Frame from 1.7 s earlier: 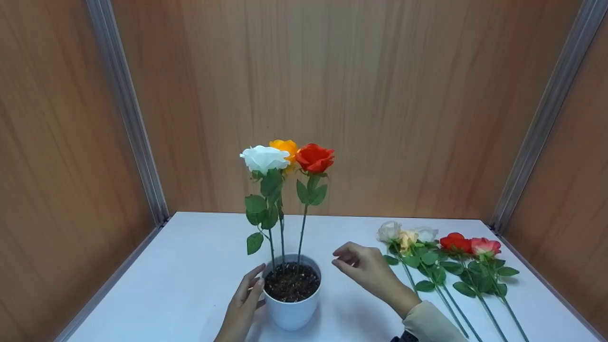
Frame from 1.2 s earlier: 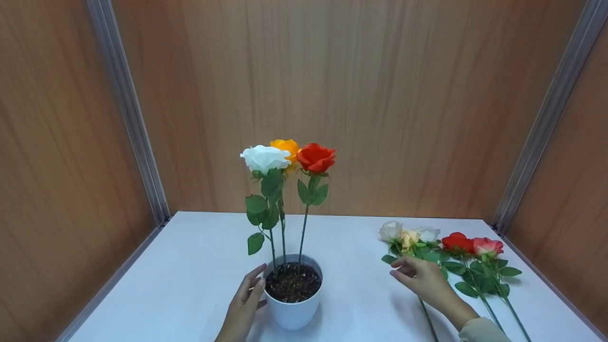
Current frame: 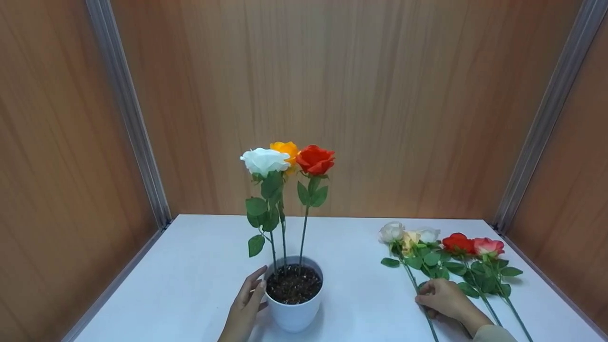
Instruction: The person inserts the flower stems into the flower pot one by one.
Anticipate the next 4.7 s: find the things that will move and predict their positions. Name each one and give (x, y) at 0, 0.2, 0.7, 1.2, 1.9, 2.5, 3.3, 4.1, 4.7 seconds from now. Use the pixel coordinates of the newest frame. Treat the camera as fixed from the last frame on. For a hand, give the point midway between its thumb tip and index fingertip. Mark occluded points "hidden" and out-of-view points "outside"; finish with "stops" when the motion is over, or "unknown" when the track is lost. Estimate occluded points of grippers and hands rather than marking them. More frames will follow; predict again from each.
pale pink rose: (404, 261) (403, 261) (407, 249) (406, 227) (388, 195) (362, 172) (314, 176) (294, 188) (292, 197)
right hand: (412, 298) (412, 296) (412, 286) (403, 265) (382, 239) (350, 224) (304, 228) (285, 236) (284, 242)

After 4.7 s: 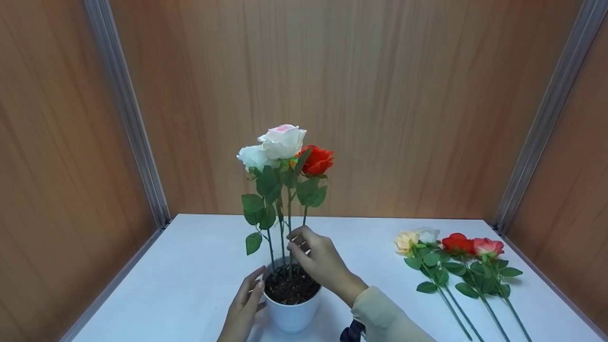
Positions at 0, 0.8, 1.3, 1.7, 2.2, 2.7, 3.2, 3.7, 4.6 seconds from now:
pale pink rose: (290, 197) (286, 208) stops
right hand: (283, 242) (279, 256) (283, 258) (283, 261) (282, 263) (281, 265) (280, 264) (285, 259) (337, 265)

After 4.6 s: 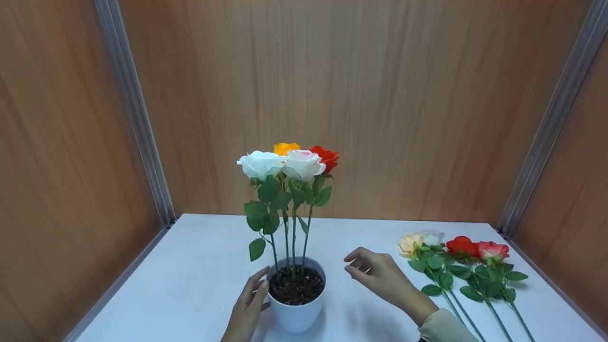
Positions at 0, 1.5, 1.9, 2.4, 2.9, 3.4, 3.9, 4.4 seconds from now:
peach yellow rose: (432, 275) (432, 275) (432, 274) (429, 270) (423, 260) (412, 248) (401, 222) (383, 208)
right hand: (340, 266) (441, 296) (442, 303) (442, 299) (434, 288) (419, 275) (400, 257) (375, 248)

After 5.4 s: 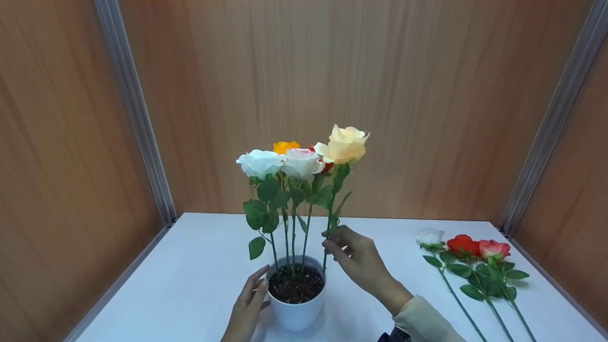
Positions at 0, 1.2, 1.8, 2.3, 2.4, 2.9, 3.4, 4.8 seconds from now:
peach yellow rose: (333, 197) (313, 218) (313, 226) stops
right hand: (319, 241) (301, 259) (301, 264) (302, 269) (302, 269) (299, 268) (299, 269) (378, 281)

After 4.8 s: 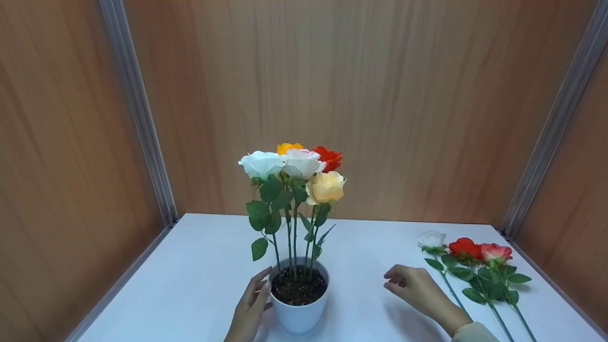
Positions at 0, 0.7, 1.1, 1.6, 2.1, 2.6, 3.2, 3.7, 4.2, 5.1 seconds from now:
white rose: (444, 275) (444, 275) (444, 275) (445, 279) (448, 272) (443, 254) (423, 222) (404, 198) (373, 181) (312, 207)
right hand: (380, 284) (449, 302) (454, 311) (455, 316) (455, 310) (443, 288) (419, 263) (394, 249) (357, 239) (297, 253)

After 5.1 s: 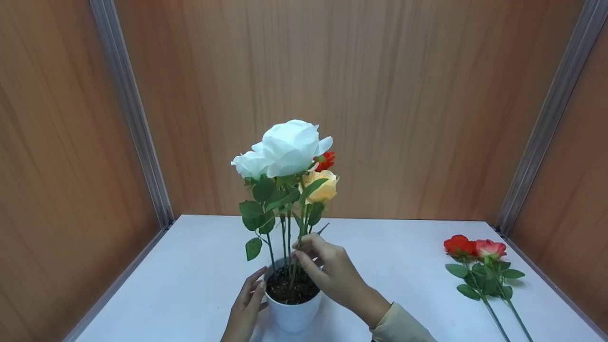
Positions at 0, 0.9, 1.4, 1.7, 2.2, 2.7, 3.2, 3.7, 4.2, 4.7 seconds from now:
white rose: (303, 206) (291, 211) (288, 218) (283, 234) (282, 221) (285, 226) stops
right hand: (291, 252) (281, 260) (279, 266) (275, 273) (281, 275) (279, 276) (277, 273) (279, 270) (300, 273) (345, 273)

